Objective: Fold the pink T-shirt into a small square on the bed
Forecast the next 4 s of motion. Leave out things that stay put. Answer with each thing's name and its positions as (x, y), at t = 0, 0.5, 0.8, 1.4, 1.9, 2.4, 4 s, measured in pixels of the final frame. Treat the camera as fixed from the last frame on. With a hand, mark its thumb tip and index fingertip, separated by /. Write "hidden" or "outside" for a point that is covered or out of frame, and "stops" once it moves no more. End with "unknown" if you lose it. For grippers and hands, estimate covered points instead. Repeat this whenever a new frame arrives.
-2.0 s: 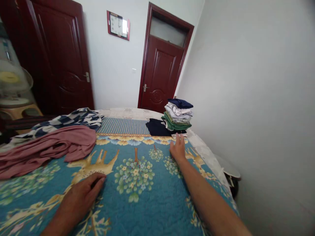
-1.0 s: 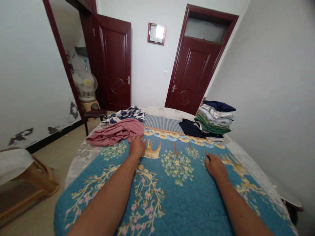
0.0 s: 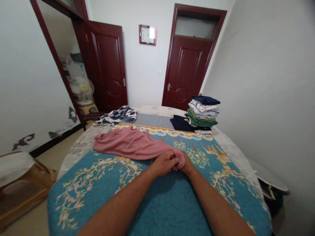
pink T-shirt: (135, 144) (132, 143) (147, 148) (160, 151) (160, 152) (157, 149) (158, 147)
left hand: (178, 161)/(179, 165) (147, 149)/(150, 143) (133, 147)/(129, 143) (148, 153)/(146, 150) (149, 152)/(146, 153) (127, 135)/(126, 142) (127, 138)/(125, 133)
right hand: (170, 158)/(167, 156) (173, 156)/(169, 155) (190, 148)/(187, 148) (208, 149)/(204, 145) (207, 150)/(204, 145) (205, 147)/(203, 143) (206, 143)/(207, 135)

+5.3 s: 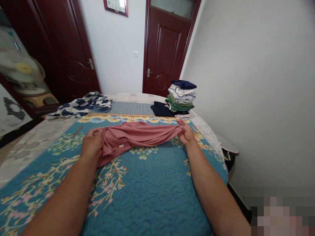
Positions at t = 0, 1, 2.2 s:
left hand: (105, 129)/(104, 129) (125, 141)/(125, 146) (119, 130)/(125, 129)
right hand: (179, 127)/(180, 121) (152, 140)/(147, 135) (156, 138)/(155, 140)

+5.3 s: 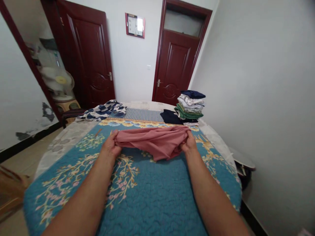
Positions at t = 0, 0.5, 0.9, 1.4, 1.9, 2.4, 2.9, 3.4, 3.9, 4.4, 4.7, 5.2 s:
pink T-shirt: (155, 142) (161, 145) (152, 145) (152, 146) (146, 144) (147, 151) (144, 152) (152, 149) (154, 150) (154, 150) (155, 150) (147, 149)
left hand: (120, 132)/(121, 130) (140, 145)/(143, 140) unknown
right hand: (185, 129)/(183, 131) (184, 128)/(180, 130) (187, 128)/(184, 128) (164, 138)/(159, 138) (163, 148)/(170, 153) (166, 141)/(169, 147) (157, 142)/(154, 142) (179, 131)/(175, 130) (179, 133)/(175, 135) (179, 133)/(176, 134) (183, 132)/(179, 133) (170, 145)/(168, 146)

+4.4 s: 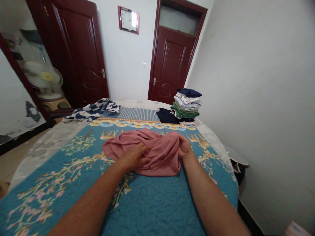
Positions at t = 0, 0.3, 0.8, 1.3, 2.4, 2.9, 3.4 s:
pink T-shirt: (150, 151) (151, 151) (143, 151) (145, 151) (146, 151) (137, 153) (138, 153)
left hand: (148, 159)/(152, 151) (141, 141)/(145, 141) (115, 129)/(117, 125) (134, 147)/(132, 147) (128, 131)/(130, 134) (114, 130)/(115, 131) (118, 132)/(121, 133)
right hand: (176, 134)/(173, 135) (180, 132)/(176, 133) (167, 145)/(164, 146) (171, 138)/(169, 132) (168, 137)/(166, 127) (162, 141)/(158, 138) (162, 140)/(156, 138)

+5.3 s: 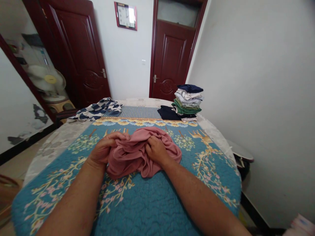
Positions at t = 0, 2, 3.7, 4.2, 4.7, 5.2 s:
pink T-shirt: (140, 153) (141, 154) (140, 151) (145, 153) (126, 140) (124, 140)
left hand: (118, 143)/(122, 138) (124, 127)/(126, 130) (124, 128)/(128, 131) (138, 139)/(142, 135) (117, 129)/(113, 130) (105, 138)/(106, 139)
right hand: (149, 142)/(147, 145) (139, 150)/(143, 139) (158, 136)/(157, 137) (168, 129)/(167, 128) (166, 134)/(164, 136) (148, 142)/(147, 145)

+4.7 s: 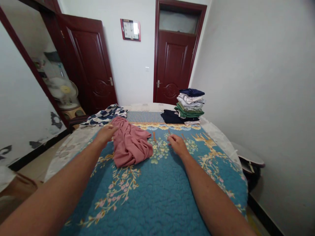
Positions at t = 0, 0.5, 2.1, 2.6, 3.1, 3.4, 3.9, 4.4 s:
pink T-shirt: (131, 143) (129, 143) (136, 142) (136, 146) (138, 142) (139, 142) (134, 141) (134, 141)
left hand: (122, 133)/(119, 134) (112, 141)/(113, 142) (103, 141)/(102, 144) (117, 147)/(114, 152) (117, 146)/(117, 148) (116, 142)/(113, 145) (103, 140)/(100, 138) (109, 144)/(106, 146)
right hand: (168, 137)/(166, 139) (151, 145)/(151, 148) (176, 135)/(175, 137) (178, 135)/(179, 133) (180, 133)/(182, 131) (178, 135)/(180, 130) (178, 135)/(179, 130) (168, 149)/(173, 152)

